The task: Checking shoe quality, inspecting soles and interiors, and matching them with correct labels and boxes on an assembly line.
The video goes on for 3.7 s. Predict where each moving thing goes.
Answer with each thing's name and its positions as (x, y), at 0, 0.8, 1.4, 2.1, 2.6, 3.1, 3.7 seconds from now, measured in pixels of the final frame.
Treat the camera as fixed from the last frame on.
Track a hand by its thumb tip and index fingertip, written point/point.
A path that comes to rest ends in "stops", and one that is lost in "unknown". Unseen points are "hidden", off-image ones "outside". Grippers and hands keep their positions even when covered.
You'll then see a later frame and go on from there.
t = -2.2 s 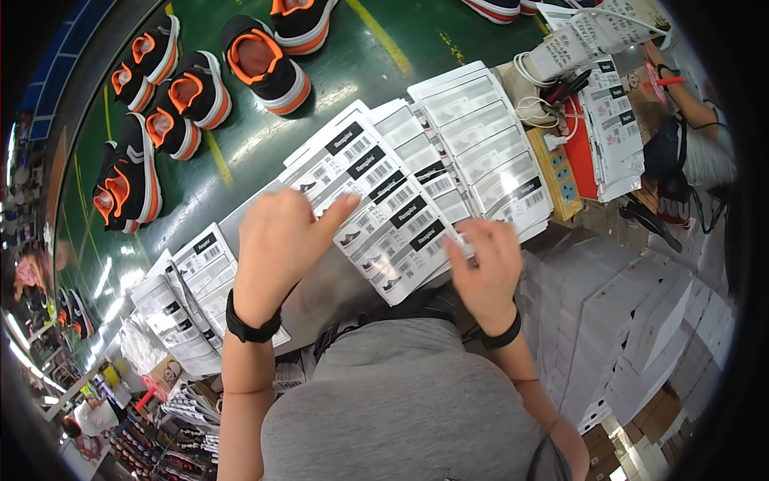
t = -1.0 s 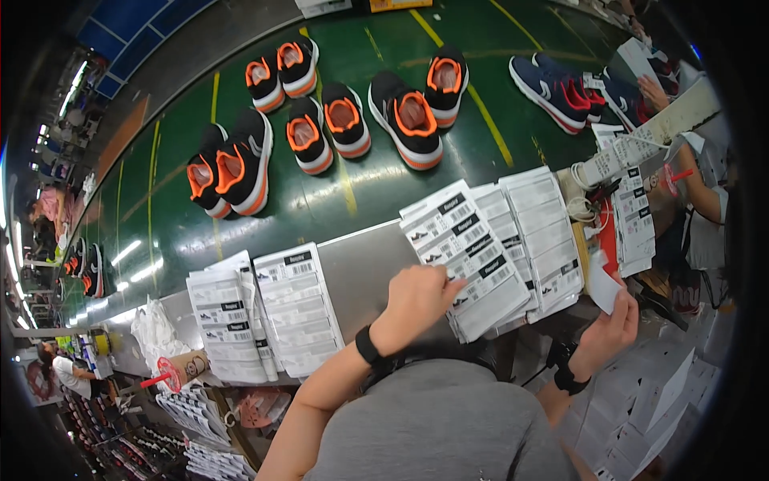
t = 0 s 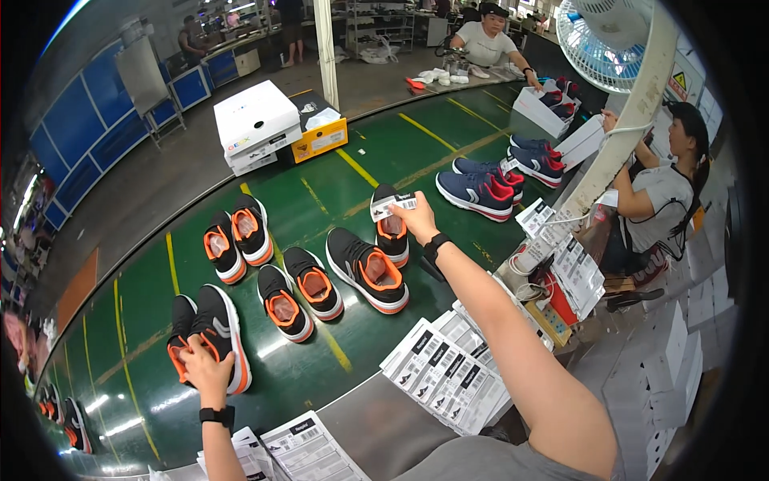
small black and orange sneaker (left shoe): (285, 303) (288, 295) (290, 286) (346, 432) (350, 444) (350, 441) (355, 445)
small black and orange sneaker (right shoe): (314, 284) (318, 269) (316, 261) (376, 408) (377, 419) (373, 422) (385, 416)
black and orange sneaker (left shoe): (223, 251) (225, 231) (161, 325) (191, 326) stops
black and orange sneaker (right shoe): (251, 228) (258, 219) (192, 311) (206, 309) stops
pair of black and orange sneakers: (209, 340) (147, 363) stops
left hand: (228, 358)/(197, 339) (273, 246)/(248, 220) (193, 348)/(177, 343) (360, 455)/(331, 438) (332, 413)/(327, 411) (354, 438)/(349, 434) (351, 459)/(334, 425)
right hand: (387, 206)/(404, 196) (321, 335)/(301, 300) (313, 324)/(310, 289) (417, 450)/(406, 434) (352, 390)/(352, 388) (379, 413)/(372, 415) (410, 405)/(375, 391)

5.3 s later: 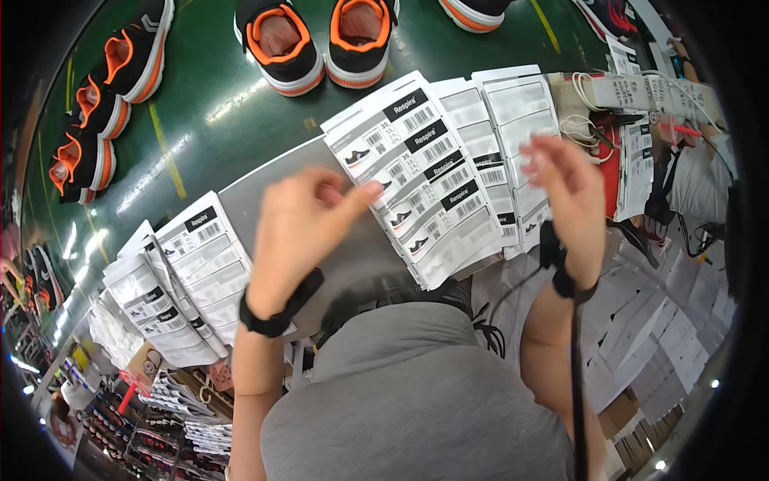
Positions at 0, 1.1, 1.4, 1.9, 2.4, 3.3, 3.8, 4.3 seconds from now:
stack of shoe label sheets: (417, 180) (423, 213) (449, 213) (471, 205) (123, 187) (410, 214) (233, 292) (270, 277)
left hand: (361, 182)/(333, 187) (405, 206)/(394, 170) (428, 207)/(396, 171) (449, 200)/(422, 167) (204, 209)/(211, 197) (395, 226)/(384, 193) (237, 199)/(252, 193) (276, 183)/(280, 206)
right hand: (532, 157)/(528, 136) (456, 220)/(477, 189) (475, 220)/(488, 190) (488, 221)/(490, 203) (541, 227)/(535, 217) (487, 194)/(486, 176) (394, 257)/(415, 236) (383, 242)/(395, 226)

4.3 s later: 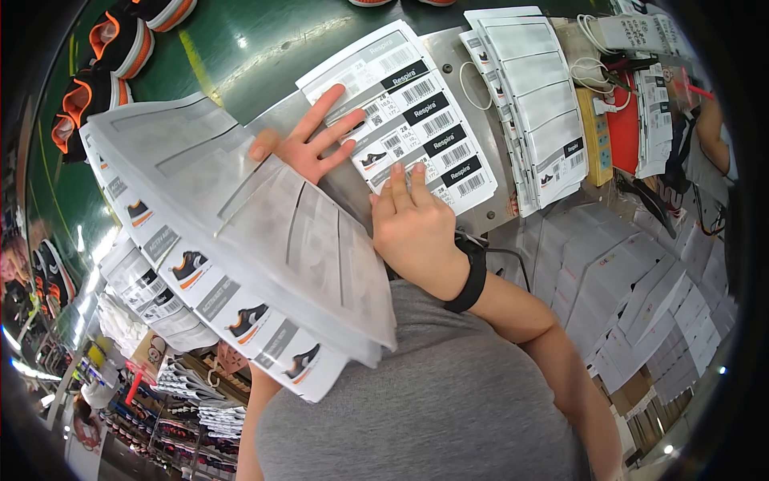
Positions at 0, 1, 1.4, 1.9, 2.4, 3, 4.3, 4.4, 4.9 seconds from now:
black and orange sneaker (left shoe): (118, 43) (118, 43) (118, 43) (118, 43) (118, 43) (77, 104) (148, 256) (188, 238) (201, 249)
black and orange sneaker (right shoe): (165, 12) (165, 12) (165, 12) (165, 12) (165, 12) (112, 28) (193, 212) (219, 196) (250, 213)
pair of black and orange sneakers: (87, 108) (87, 108) (87, 108) (87, 108) (87, 84) (80, 111) stops
stack of shoe label sheets: (246, 247) (364, 118) (394, 122) stops
barcode sticker label: (442, 186) (639, 190) (383, 146) (366, 61) outside outside stops
left hand: (248, 143)/(255, 168) (312, 137)/(322, 104) (374, 252)/(334, 133) (108, 145)/(248, 95) (123, 108)/(103, 115) (91, 232)/(68, 200) (170, 206)/(171, 205) (215, 257)/(211, 249) (241, 277)/(200, 224)
right hand: (379, 203)/(393, 185) (655, 210)/(645, 193) (406, 223)/(415, 183) (487, 1)/outside unknown

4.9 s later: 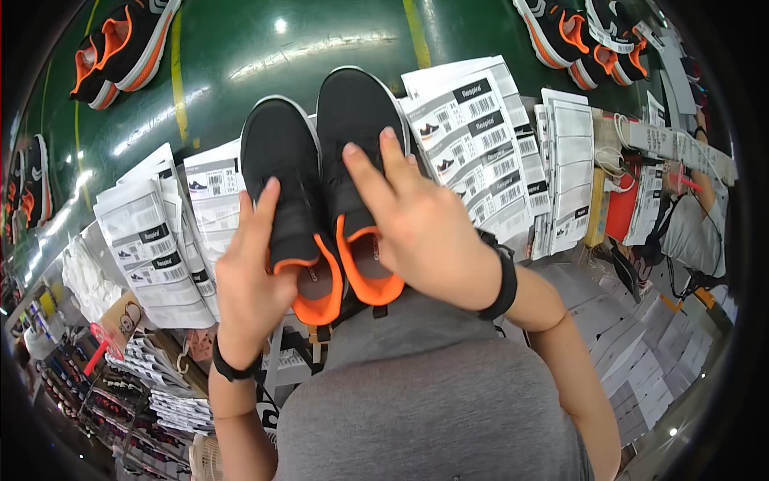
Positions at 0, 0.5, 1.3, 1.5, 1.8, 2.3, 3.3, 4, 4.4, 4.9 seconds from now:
black and orange sneaker (left shoe): (291, 207) (136, 332) outside outside stops
black and orange sneaker (right shoe): (364, 186) (470, 182) outside (550, 8) stops
bubble tea cup with red lid and straw: (118, 326) (118, 326) (118, 326) (118, 326) (118, 326) (118, 326) (118, 326) (91, 340) (58, 389) hidden
stack of shoe label sheets: (471, 150) (471, 150) (471, 150) (471, 150) (471, 150) (495, 172) (513, 182) stops
barcode sticker label: hidden hidden hidden hidden (461, 120) (613, 177) outside (615, 4) stops
left hand: (289, 254)/(273, 181) (209, 308)/(143, 133) outside outside (411, 129)/(405, 118) (474, 153)/(463, 114) (119, 332)/(94, 376) (92, 317)/(85, 346) unknown
right hand: (395, 218)/(356, 146) (554, 178)/(539, 43) (474, 10)/outside (453, 76)/(480, 41) (424, 175)/(427, 154) (604, 194)/(599, 185) outside (616, 20)/(625, 10) unknown

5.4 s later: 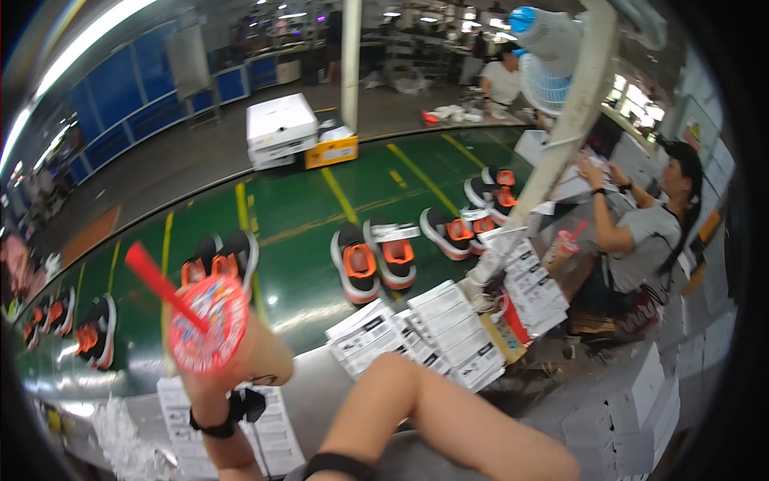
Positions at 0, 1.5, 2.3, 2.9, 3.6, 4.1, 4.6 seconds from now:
bubble tea cup with red lid and straw: (226, 333) (279, 203) (288, 375) (320, 347) (298, 383) (147, 410) (131, 421)
left hand: (216, 326)/(190, 282) (189, 105)/(285, 94) (343, 389)/(295, 305) (349, 350)/(311, 319) (341, 396)/(294, 349) (178, 407)/(132, 399) (143, 419)/(119, 418)

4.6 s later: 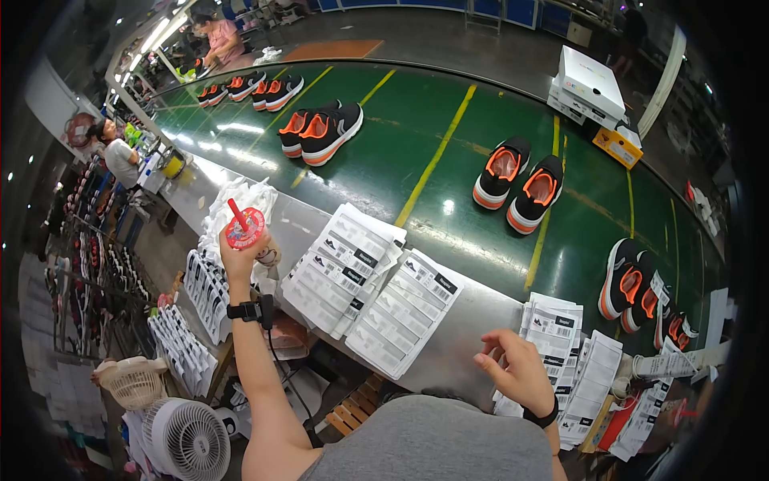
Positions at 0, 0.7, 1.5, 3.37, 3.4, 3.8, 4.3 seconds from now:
pair of black and orange sneakers: (519, 184) (519, 184) (519, 184) (520, 222) (520, 223) (503, 225) (510, 213)
bubble tea cup with red lid and straw: (251, 234) (249, 254) (279, 260) hidden hidden hidden hidden
left hand: (266, 238)/(237, 223) (256, 266)/(233, 240) (409, 237)/(404, 189) (518, 262)/(498, 242) (519, 262)/(499, 242) (518, 255)/(498, 238) (497, 232)/(503, 213)
right hand: (477, 360)/(486, 343) (463, 368)/(470, 348) (498, 370)/(503, 358) (518, 340)/(518, 339) (529, 338)/(531, 332) (714, 204)/(708, 154) (473, 213)/(482, 190)

